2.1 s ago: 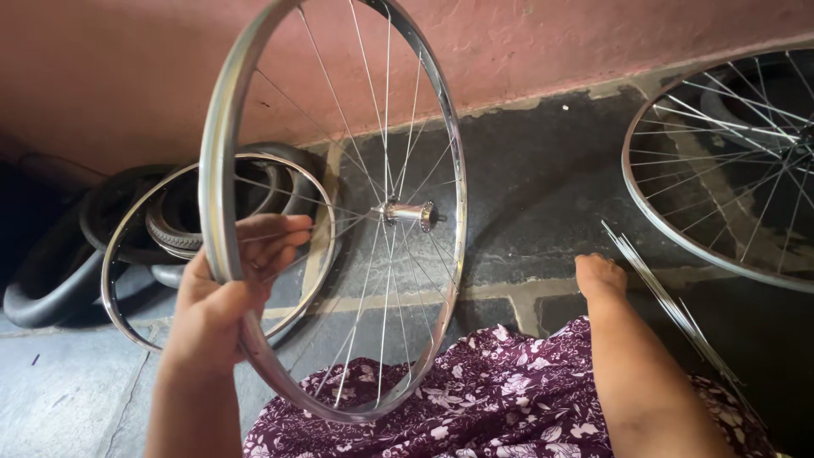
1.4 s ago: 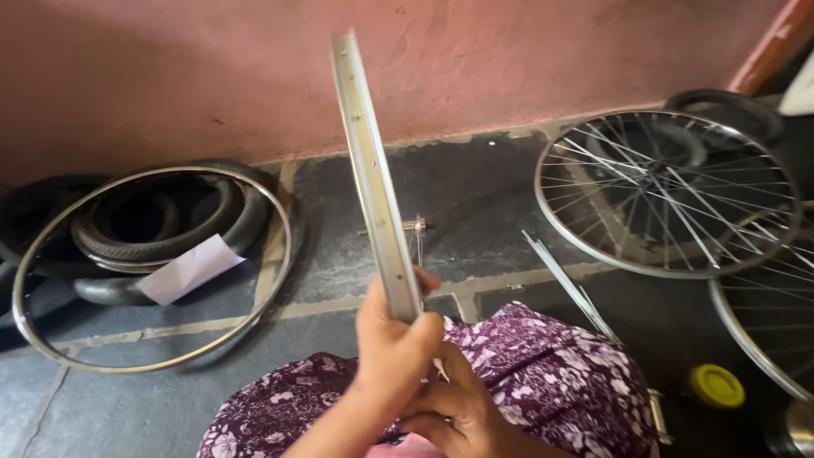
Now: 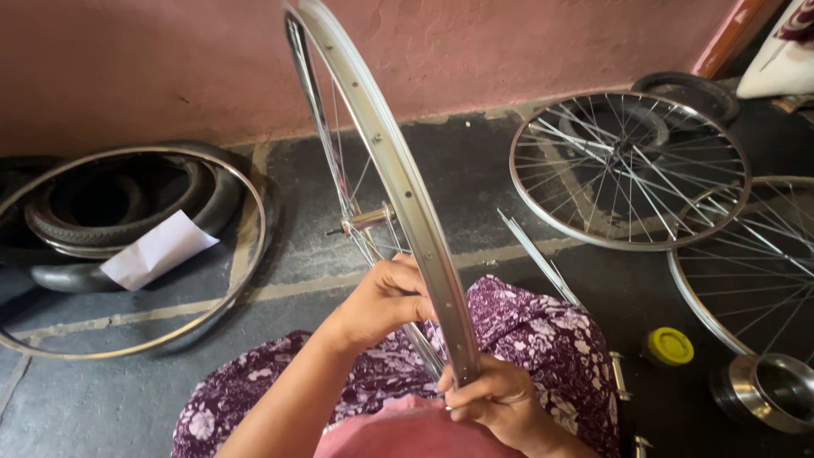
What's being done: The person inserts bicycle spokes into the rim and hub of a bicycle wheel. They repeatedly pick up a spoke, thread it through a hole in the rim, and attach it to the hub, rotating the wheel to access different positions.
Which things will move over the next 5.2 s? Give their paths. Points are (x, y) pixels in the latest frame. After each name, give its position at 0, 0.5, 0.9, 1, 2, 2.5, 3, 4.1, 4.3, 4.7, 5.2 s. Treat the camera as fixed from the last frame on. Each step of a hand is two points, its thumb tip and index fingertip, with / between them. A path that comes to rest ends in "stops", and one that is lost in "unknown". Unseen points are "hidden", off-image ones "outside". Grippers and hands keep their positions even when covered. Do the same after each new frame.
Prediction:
partly laced silver bicycle wheel: (375, 214) (361, 221) (363, 219) (362, 218) (346, 226) (338, 234) (368, 212) (355, 217) (358, 216) (340, 210) (315, 197)
left hand: (438, 314)/(445, 307) (424, 283)/(431, 278) (429, 284)/(436, 281) (427, 283)/(434, 280) (415, 293)/(424, 281) (435, 321)/(443, 309) (428, 286)/(438, 281) (424, 293)/(434, 284) (425, 284)/(441, 284) (399, 285)/(366, 224) (233, 258)/(220, 211)
right hand: (454, 417)/(449, 406) (490, 358)/(489, 360) (466, 298)/(468, 286) (456, 295)/(456, 283) (436, 316)/(424, 297) (480, 384)/(505, 314) (433, 340)/(451, 282) (419, 348)/(433, 282) (420, 348)/(440, 284) (394, 378)/(423, 289) (475, 257)/(478, 234)

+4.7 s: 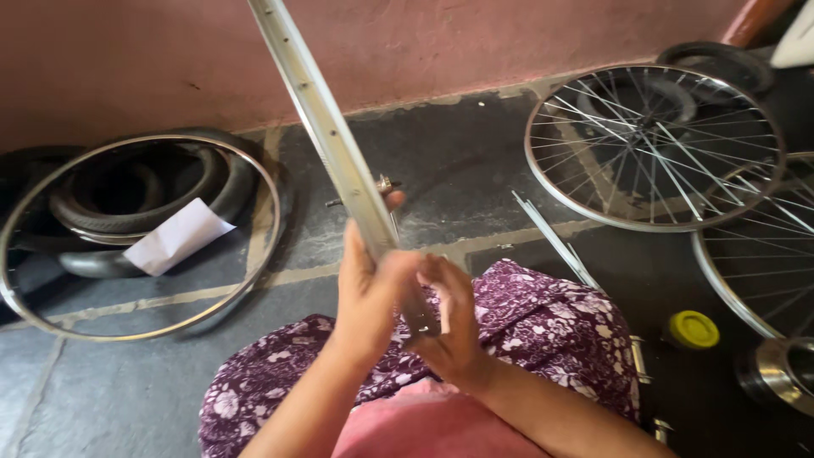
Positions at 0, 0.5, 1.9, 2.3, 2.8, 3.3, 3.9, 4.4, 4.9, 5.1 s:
partly laced silver bicycle wheel: (356, 184) (331, 175) (303, 167) (306, 162) (335, 150) (331, 141) (335, 145) (343, 144) (353, 149) (353, 153)
thin metal spoke: hidden hidden hidden (563, 213) (494, 137) (482, 147) (461, 171) (460, 172) (447, 176) (428, 172)
left hand: (417, 257)/(382, 198) (254, 235)/(240, 190) (165, 235)/(208, 244) (199, 269)/(191, 233) (257, 287)/(214, 205) (248, 247)/(200, 170) (256, 257)/(207, 180) (262, 261)/(218, 180) (270, 273)/(231, 195) (269, 282)/(230, 209)
right hand: (413, 348)/(440, 263) (490, 235)/(494, 212) (566, 236)/(572, 232) (577, 226)/(580, 225) (503, 166)/(506, 153) (477, 164)/(474, 156) (479, 169)/(461, 168) (476, 169)/(459, 168) (452, 173)/(450, 175) (434, 169)/(432, 171)

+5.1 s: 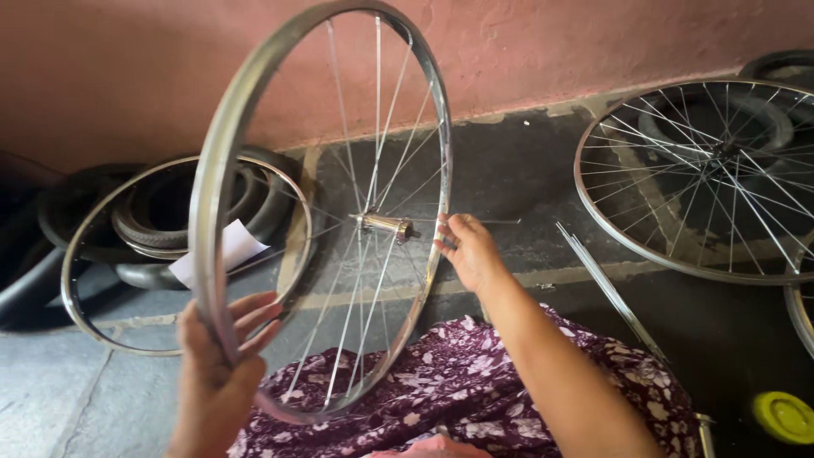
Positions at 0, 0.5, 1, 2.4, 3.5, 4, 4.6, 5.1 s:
partly laced silver bicycle wheel: (354, 219) (313, 235) (340, 231) (302, 236) (311, 244) (332, 226) (365, 195) (357, 234)
thin metal spoke: (448, 220) (428, 225) (397, 227) (234, 224) (248, 251) (297, 266) (331, 235) hidden
left hand: (254, 362)/(216, 288) (223, 377)/(181, 303) (188, 324)/(229, 281) (174, 175)/(185, 179) (193, 290)/(218, 237) (250, 347)/(262, 292) (289, 312)/(304, 257) (359, 347)/(359, 309)
right hand: (455, 218)/(453, 220) (436, 226)/(436, 226) (381, 233)/(402, 218) (350, 240)/(363, 224) (369, 247)/(370, 230) (546, 288)/(541, 279) (526, 259)/(525, 263) (441, 343)/(440, 338)

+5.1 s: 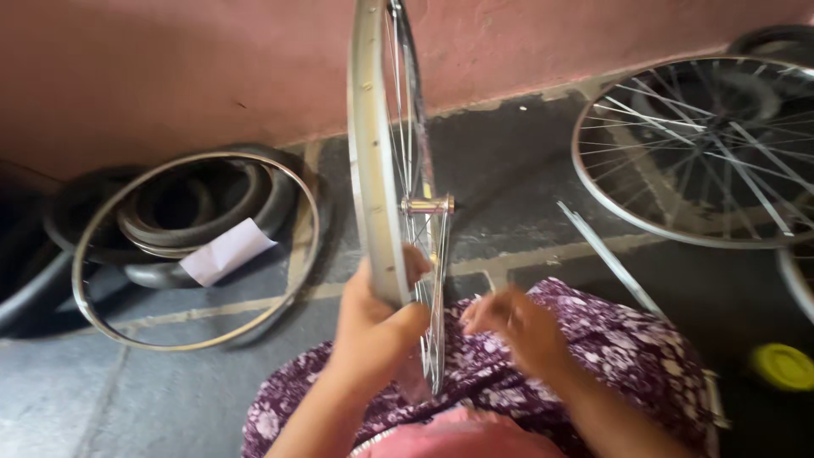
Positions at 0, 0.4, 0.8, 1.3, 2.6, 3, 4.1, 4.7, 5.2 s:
partly laced silver bicycle wheel: (407, 204) (436, 249) (447, 235) (431, 240) (385, 259) stops
small metal spoke nipple: hidden (476, 452) (482, 448) outside hidden hidden hidden hidden hidden
left hand: (416, 313)/(414, 276) (504, 370)/(510, 335) (497, 322)/(507, 309) (483, 337)/(495, 327) (460, 329)/(470, 316) (457, 324)/(467, 314) (455, 317)/(466, 310) (458, 314)/(469, 307) (459, 312)/(470, 304)
right hand: (483, 312)/(480, 307) outside/(481, 451) (486, 456)/(488, 444) outside (480, 354)/(469, 342) (476, 355)/(467, 345) (481, 347)/(473, 339) (482, 348)/(480, 341) (474, 344)/(468, 337)

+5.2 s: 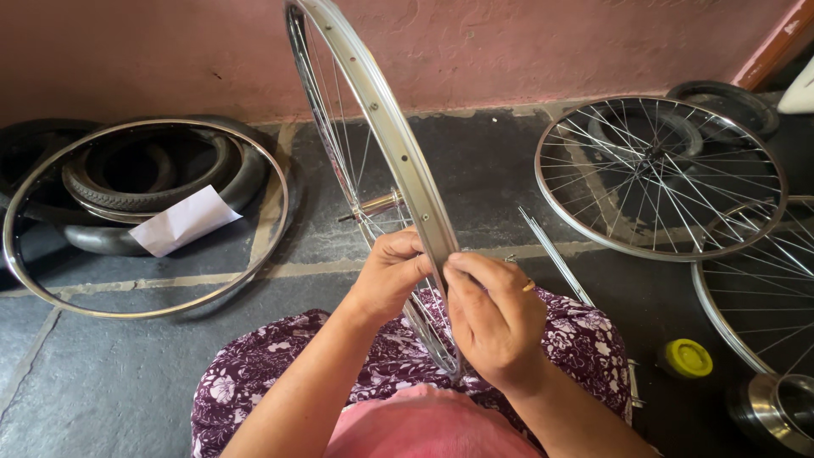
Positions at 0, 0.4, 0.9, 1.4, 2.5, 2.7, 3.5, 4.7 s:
partly laced silver bicycle wheel: (380, 200) (366, 201) (342, 200) (402, 189) (388, 192) (392, 193) (392, 198) (381, 203)
left hand: (436, 261)/(445, 257) (444, 282)/(452, 272) (453, 276)/(459, 268) (458, 281)/(469, 276) (448, 290)/(456, 288) (449, 285)/(462, 288) (445, 290)/(455, 273) (439, 294)/(462, 287)
right hand: (451, 275)/(450, 262) (457, 298)/(453, 279) (475, 282)/(472, 265) (473, 300)/(481, 272) (459, 352)/(486, 316) (439, 376)/(448, 332) (439, 370)/(442, 336) (443, 366)/(441, 333)

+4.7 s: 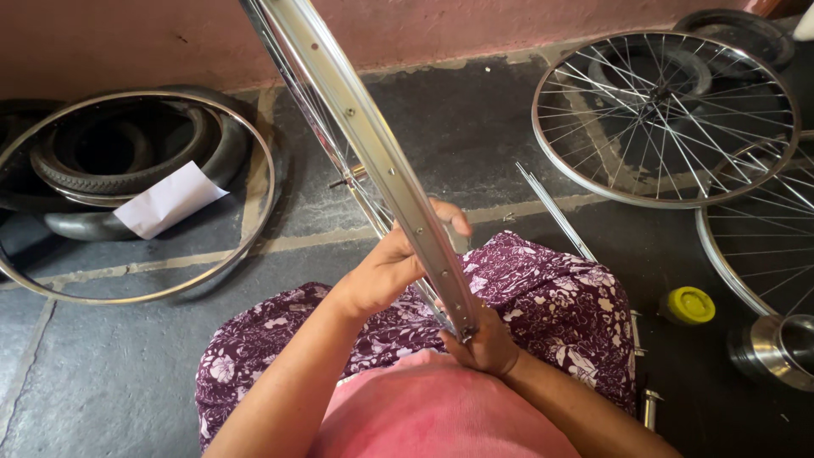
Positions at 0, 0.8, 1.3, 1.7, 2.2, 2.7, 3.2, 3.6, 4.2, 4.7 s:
partly laced silver bicycle wheel: (365, 168) (369, 165) (320, 133) (315, 142) (334, 144) (343, 128) (352, 121) (341, 121) (325, 126) (332, 125)
thin metal spoke: hidden hidden hidden hidden hidden hidden hidden (525, 119) (477, 124) (466, 132)
left hand: (431, 263)/(457, 253) (443, 260)/(458, 260) (308, 219)/(278, 175) (279, 279)/(257, 227) (283, 293)/(259, 253) (292, 278)/(274, 253) (283, 249)/(268, 228) (270, 240)/(244, 203) (245, 250)/(218, 202) (250, 246)/(225, 199)
right hand: (444, 333)/(440, 300) (443, 330)/(442, 296) (386, 336)/(374, 299) (395, 318)/(387, 291) (409, 284)/(404, 275) (548, 213)/(555, 206) (565, 205)/(569, 211) (540, 145)/(537, 139) (539, 124)/(525, 123) (533, 132)/(521, 132)

